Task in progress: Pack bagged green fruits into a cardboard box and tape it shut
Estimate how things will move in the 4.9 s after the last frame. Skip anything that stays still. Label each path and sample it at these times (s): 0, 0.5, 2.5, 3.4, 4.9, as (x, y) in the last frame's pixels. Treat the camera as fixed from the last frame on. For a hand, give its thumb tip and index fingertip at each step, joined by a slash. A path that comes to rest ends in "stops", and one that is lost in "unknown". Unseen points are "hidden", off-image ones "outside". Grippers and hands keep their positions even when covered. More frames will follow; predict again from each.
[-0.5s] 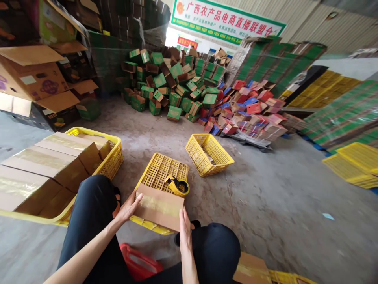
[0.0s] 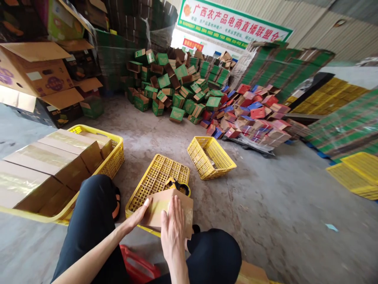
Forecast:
taped brown cardboard box: (168, 211) (162, 203) (160, 207) (159, 207) (159, 200)
left hand: (148, 202)/(154, 199) (144, 216)/(149, 195) (170, 232)/(169, 199) (169, 236)/(172, 204) (151, 227)/(147, 196)
right hand: (163, 212)/(172, 196) (149, 209)/(151, 192) (174, 206)/(171, 200) (172, 212)/(170, 205) (152, 209)/(154, 193)

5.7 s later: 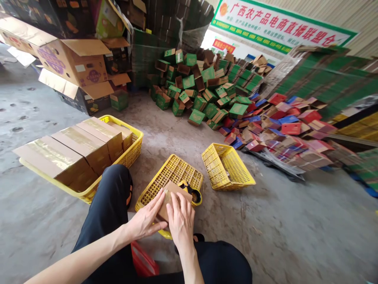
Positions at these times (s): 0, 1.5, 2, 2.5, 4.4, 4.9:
taped brown cardboard box: (175, 202) (174, 206) (156, 198) (170, 212) stops
left hand: (166, 225)/(164, 194) (166, 209)/(167, 189) (141, 192)/(145, 182) (157, 192)/(156, 192) (160, 207)/(158, 191) (160, 205)/(157, 188)
right hand: (169, 205)/(171, 193) (193, 218)/(189, 204) (174, 210)/(173, 203) (185, 217)/(190, 214) (189, 217)/(192, 214) (192, 209)/(195, 204)

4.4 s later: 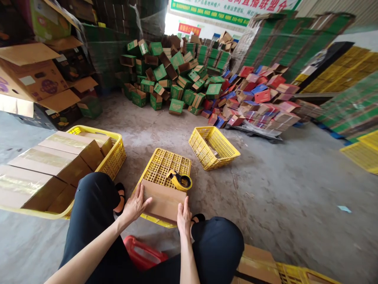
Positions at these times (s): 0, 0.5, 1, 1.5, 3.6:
taped brown cardboard box: (162, 202) (162, 202) (163, 202) (164, 203) (172, 200)
left hand: (149, 200)/(146, 186) (150, 198)/(144, 183) (148, 197)/(142, 183) (145, 195)/(142, 186) (168, 216)/(167, 189)
right hand: (180, 201)/(185, 197) (181, 193)/(185, 188) unknown

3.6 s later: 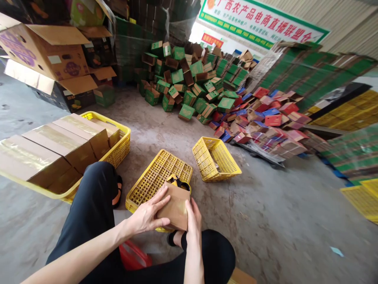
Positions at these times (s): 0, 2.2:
taped brown cardboard box: (174, 207) (148, 199)
left hand: (168, 222)/(171, 195) (132, 185)/(132, 179)

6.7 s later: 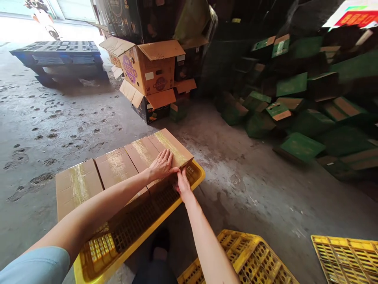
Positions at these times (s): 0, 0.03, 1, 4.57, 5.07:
taped brown cardboard box: (170, 150) (170, 150) hidden (167, 186) (167, 186)

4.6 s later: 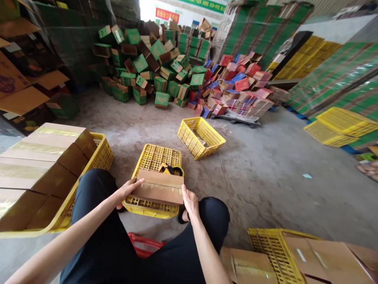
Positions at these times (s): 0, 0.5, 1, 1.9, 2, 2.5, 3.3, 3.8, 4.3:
right hand: (183, 185)/(179, 192) (184, 185)/(182, 185) (186, 184)/(180, 185) (170, 192)/(167, 189) (169, 190)/(166, 189) (176, 188)/(172, 181) (174, 195)/(185, 183) (177, 188)/(186, 178) (175, 185)/(172, 180)

